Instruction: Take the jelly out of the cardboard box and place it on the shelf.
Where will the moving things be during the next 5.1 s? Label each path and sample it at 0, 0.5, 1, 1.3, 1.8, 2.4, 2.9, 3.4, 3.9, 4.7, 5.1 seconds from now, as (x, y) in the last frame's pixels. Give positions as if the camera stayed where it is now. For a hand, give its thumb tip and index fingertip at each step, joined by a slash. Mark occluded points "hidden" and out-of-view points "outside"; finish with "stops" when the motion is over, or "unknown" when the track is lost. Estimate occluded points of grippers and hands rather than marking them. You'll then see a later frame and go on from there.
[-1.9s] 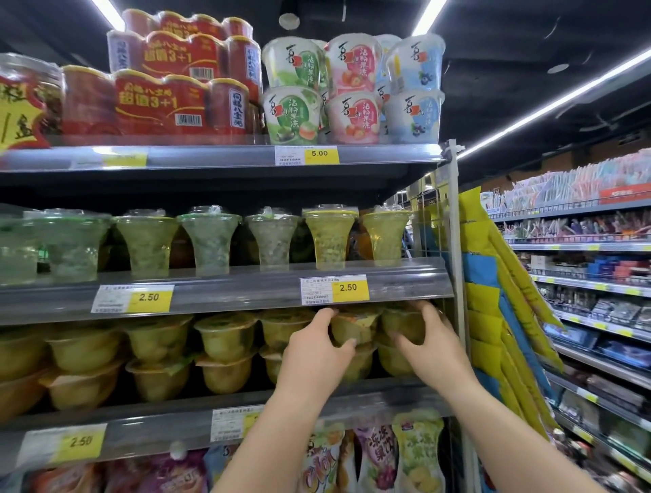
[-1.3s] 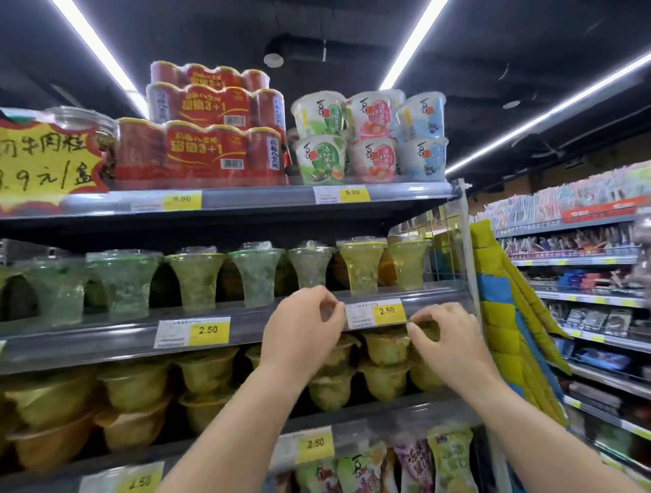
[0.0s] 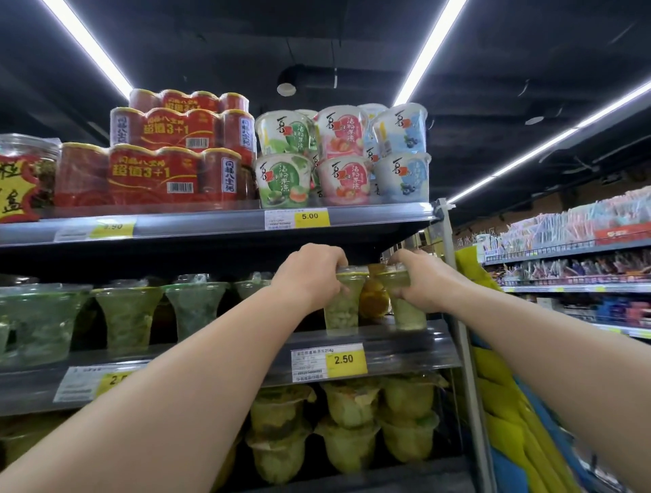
left hand: (347, 286)/(345, 269) (362, 285)/(353, 261) (254, 295)/(241, 259) (220, 296)/(218, 268) (224, 294)/(222, 264) (209, 295)/(216, 251) (53, 311)/(62, 268) (55, 305)/(72, 274) (28, 314)/(48, 260) outside outside
right hand: (391, 289)/(388, 254) (387, 291)/(392, 249) (264, 284)/(288, 249) (251, 309)/(259, 273) (279, 293)/(274, 272) (239, 319)/(252, 251) (90, 321)/(112, 272) (133, 304)/(125, 272) (50, 321)/(88, 257) outside outside

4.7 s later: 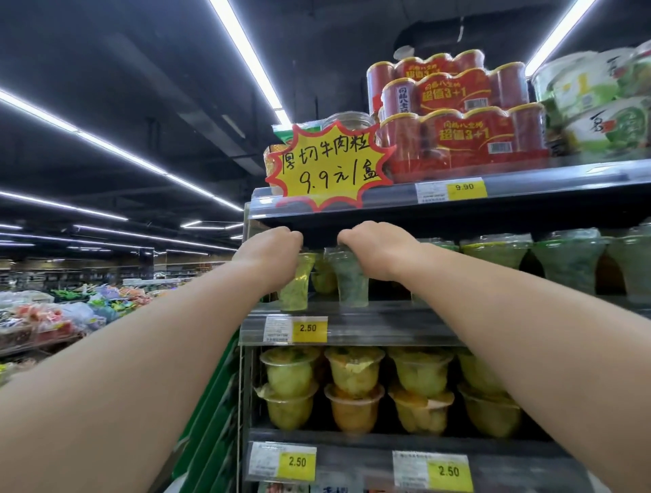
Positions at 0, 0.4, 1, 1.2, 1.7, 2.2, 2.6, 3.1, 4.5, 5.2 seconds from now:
left hand: (286, 257)/(295, 246) (301, 260)/(309, 245) (294, 361)/(272, 337) (303, 390)/(255, 359) (309, 370)/(278, 356) (310, 370)/(278, 361) (315, 380)/(278, 364) (441, 418)/(399, 383) (617, 416)/(551, 368) (622, 413)/(566, 375)
right hand: (369, 251)/(346, 245) (379, 250)/(357, 248) (346, 362)/(350, 356) (350, 393)/(379, 349) (327, 377)/(374, 359) (331, 379)/(369, 365) (335, 384)/(382, 355) (493, 417)/(530, 379) outside (647, 413)/outside

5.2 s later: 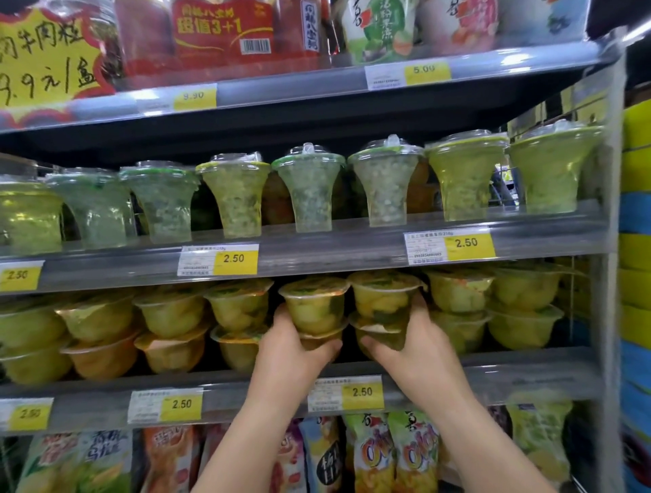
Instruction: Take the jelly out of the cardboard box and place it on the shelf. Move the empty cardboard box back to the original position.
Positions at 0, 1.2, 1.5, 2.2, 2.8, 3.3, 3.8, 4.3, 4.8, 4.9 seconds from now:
left hand: (343, 335)/(309, 304) (491, 326)/(446, 297) (494, 328)/(442, 296) (423, 348)/(421, 378) outside outside outside outside outside outside
right hand: (361, 333)/(396, 286) (502, 324)/(536, 283) (503, 323)/(537, 279) (448, 363)/(444, 362) outside outside outside outside outside unknown

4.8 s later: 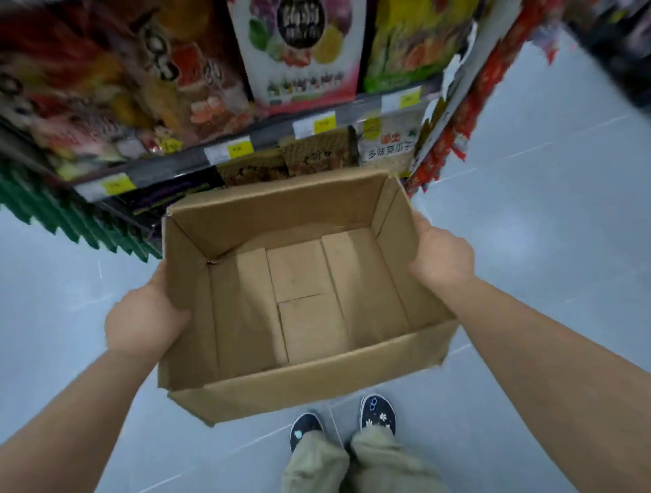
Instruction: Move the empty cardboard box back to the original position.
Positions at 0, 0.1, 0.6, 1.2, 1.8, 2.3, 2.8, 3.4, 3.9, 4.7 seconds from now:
open brown cardboard box: (303, 295) (336, 301) hidden hidden hidden outside outside outside outside outside
left hand: (177, 311)/(173, 254) (152, 296)/(150, 226) unknown
right hand: (421, 253)/(414, 200) (474, 236)/(467, 169) unknown

